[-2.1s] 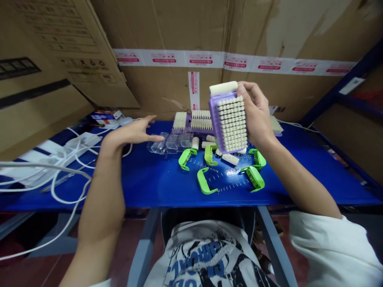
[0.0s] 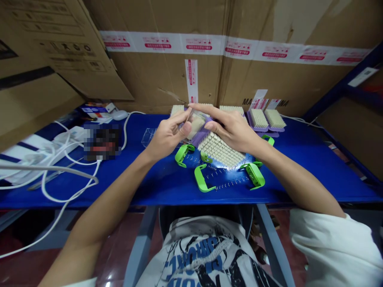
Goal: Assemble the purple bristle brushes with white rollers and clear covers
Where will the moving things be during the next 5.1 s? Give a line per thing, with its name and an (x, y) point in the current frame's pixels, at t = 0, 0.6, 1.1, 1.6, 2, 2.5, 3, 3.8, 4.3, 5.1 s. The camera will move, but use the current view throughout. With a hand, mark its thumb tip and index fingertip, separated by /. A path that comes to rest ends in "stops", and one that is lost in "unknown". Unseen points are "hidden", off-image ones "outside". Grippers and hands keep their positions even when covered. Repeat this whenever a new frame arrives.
purple bristle brush: (217, 143) (216, 143) (218, 142) (222, 117) (200, 102) (141, 99) (157, 114) (158, 119) stops
purple bristle brush: (178, 111) (178, 111) (178, 111) (178, 111) (178, 111) (178, 111) (178, 111) (176, 119) (177, 110) (168, 93)
white roller: (195, 125) (196, 117) (202, 111) (229, 87) (227, 91) hidden hidden hidden hidden hidden
clear plastic cover: (193, 124) (196, 116) (201, 110) (229, 85) (228, 90) (165, 98) hidden hidden hidden hidden
left hand: (195, 124)/(198, 127) (190, 132)/(198, 101) (218, 175)/(186, 97) (213, 155)/(204, 104) (195, 134)/(180, 88) (156, 108)/(135, 98) (169, 124)/(157, 114) (170, 120)/(164, 119) (170, 130)/(165, 119) (161, 107)/(154, 102)
right hand: (201, 127)/(187, 105) (208, 107)/(194, 100) (218, 94)/(204, 96) (243, 83)/(236, 89) (224, 90)/(234, 101) (219, 101)/(221, 102) (212, 116)/(213, 115) (169, 110)/(172, 99) (173, 99)/(173, 91) (164, 83)/(172, 65)

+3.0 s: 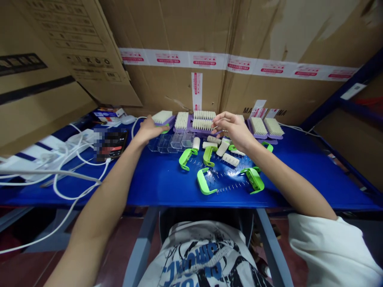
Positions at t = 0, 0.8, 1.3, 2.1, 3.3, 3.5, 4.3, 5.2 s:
purple bristle brush: (181, 122) (181, 125) (184, 117) (177, 101) (189, 119) (188, 118) (189, 118) (206, 131)
green plastic clip insert: (254, 180) hidden hidden hidden (290, 164) (263, 134) (243, 124) (235, 142)
left hand: (173, 130)/(162, 120) (175, 126)/(168, 124) (174, 134)/(169, 124) (167, 114)/(160, 108) (180, 124)/(182, 112) (179, 121)/(182, 109) (179, 122)/(181, 111) (195, 137)/(190, 120)
right hand: (214, 123)/(215, 122) (174, 117)/(177, 106) (178, 107)/(178, 99) (172, 93)/(179, 77) (286, 179)/(284, 150) (259, 152)/(261, 124) (240, 136)/(240, 112) (219, 154)/(219, 125)

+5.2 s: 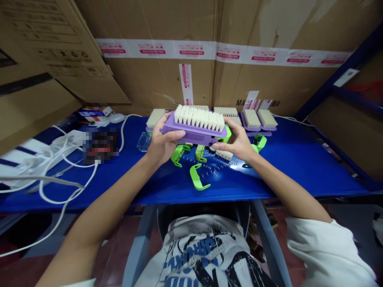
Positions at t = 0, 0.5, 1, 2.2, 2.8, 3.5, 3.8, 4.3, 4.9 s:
purple bristle brush: (196, 126) (196, 125) (197, 127) (162, 118) (183, 145) (181, 146) (185, 160) (183, 160) (174, 162)
white roller: (224, 155) (224, 155) (224, 155) (224, 155) (226, 149) (232, 120) (219, 126) (204, 145) (185, 144)
green plastic clip insert: (226, 136) (227, 134) (228, 137) (167, 146) (165, 164) (162, 168) (161, 170) (161, 171) (153, 176)
left hand: (183, 133)/(179, 115) (183, 132)/(177, 114) (187, 137)/(176, 115) (131, 97)/(155, 95) (171, 132)/(193, 122) (171, 111)/(196, 128) (183, 142)/(199, 132) (200, 165)/(195, 134) (188, 167)/(175, 136)
right hand: (209, 149)/(209, 119) (211, 145)/(213, 115) (207, 147)/(213, 115) (208, 139)/(207, 133) (223, 148)/(218, 142) (234, 116)/(230, 107) (218, 132)/(214, 115) (207, 150)/(198, 140) (188, 155)/(174, 140)

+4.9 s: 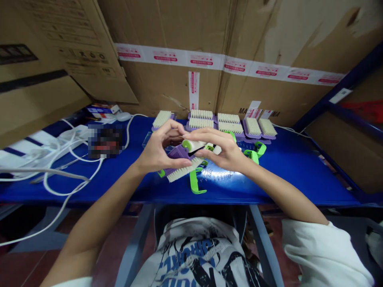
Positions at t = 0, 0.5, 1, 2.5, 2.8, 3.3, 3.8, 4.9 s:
purple bristle brush: (181, 162) (174, 166) (185, 163) (180, 161) (180, 162) (182, 163) (183, 163) (179, 160)
white roller: (194, 145) (173, 150) (182, 144) (179, 144) (178, 145) (179, 145) (180, 144) (178, 140)
left hand: (194, 167)/(183, 138) (169, 158)/(166, 142) (163, 148)/(177, 136) (153, 137)/(159, 144) (161, 141)/(161, 142) (161, 143)/(172, 138) (163, 141)/(175, 134) (160, 133)/(156, 135)
right hand: (195, 156)/(184, 141) (180, 157)/(160, 144) (186, 146)/(163, 141) (187, 146)/(161, 138) (186, 148)/(160, 140) (184, 147)/(163, 139) (185, 146)/(165, 137) (182, 145)/(168, 134)

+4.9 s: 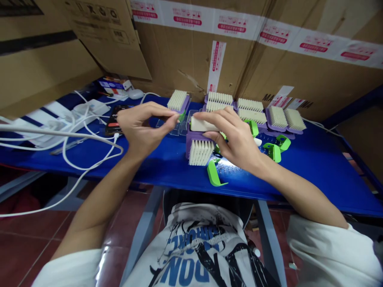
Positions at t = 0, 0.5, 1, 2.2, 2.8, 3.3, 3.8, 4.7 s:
white roller: (203, 124) (199, 129) (196, 130) (199, 132) (201, 132) (201, 130) (192, 129) (191, 127)
left hand: (181, 114)/(176, 116) (198, 147)/(186, 127) (197, 146)/(183, 131) (201, 149)/(186, 134) (203, 150)/(186, 128) (197, 147)/(190, 122) (204, 132)/(208, 123) unknown
right hand: (205, 131)/(190, 116) (203, 136)/(188, 123) (202, 136)/(187, 124) (202, 136)/(186, 127) (205, 133)/(189, 127) (195, 141)/(193, 123) (195, 142)/(209, 130) (197, 137)/(198, 116)

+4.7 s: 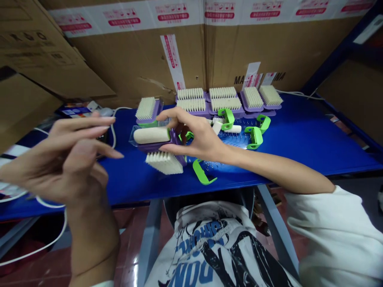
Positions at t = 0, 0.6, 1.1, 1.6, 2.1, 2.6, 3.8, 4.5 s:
purple bristle brush: (163, 156) (165, 154) (164, 155) (160, 156) (165, 156) (162, 155) (123, 91) (161, 96)
white roller: (151, 136) (158, 132) (158, 130) (161, 129) (155, 129) (152, 131) (75, 46) hidden
clear plastic cover: (135, 136) (134, 136) (133, 76) (138, 119) (154, 127) (153, 131) (75, 44) hidden
right hand: (161, 144)/(155, 122) (164, 145)/(159, 130) (164, 144)/(162, 124) (163, 143)/(147, 99) (165, 140)/(149, 118) (166, 141)/(141, 122) (160, 153)/(105, 97) (159, 112)/(157, 83)

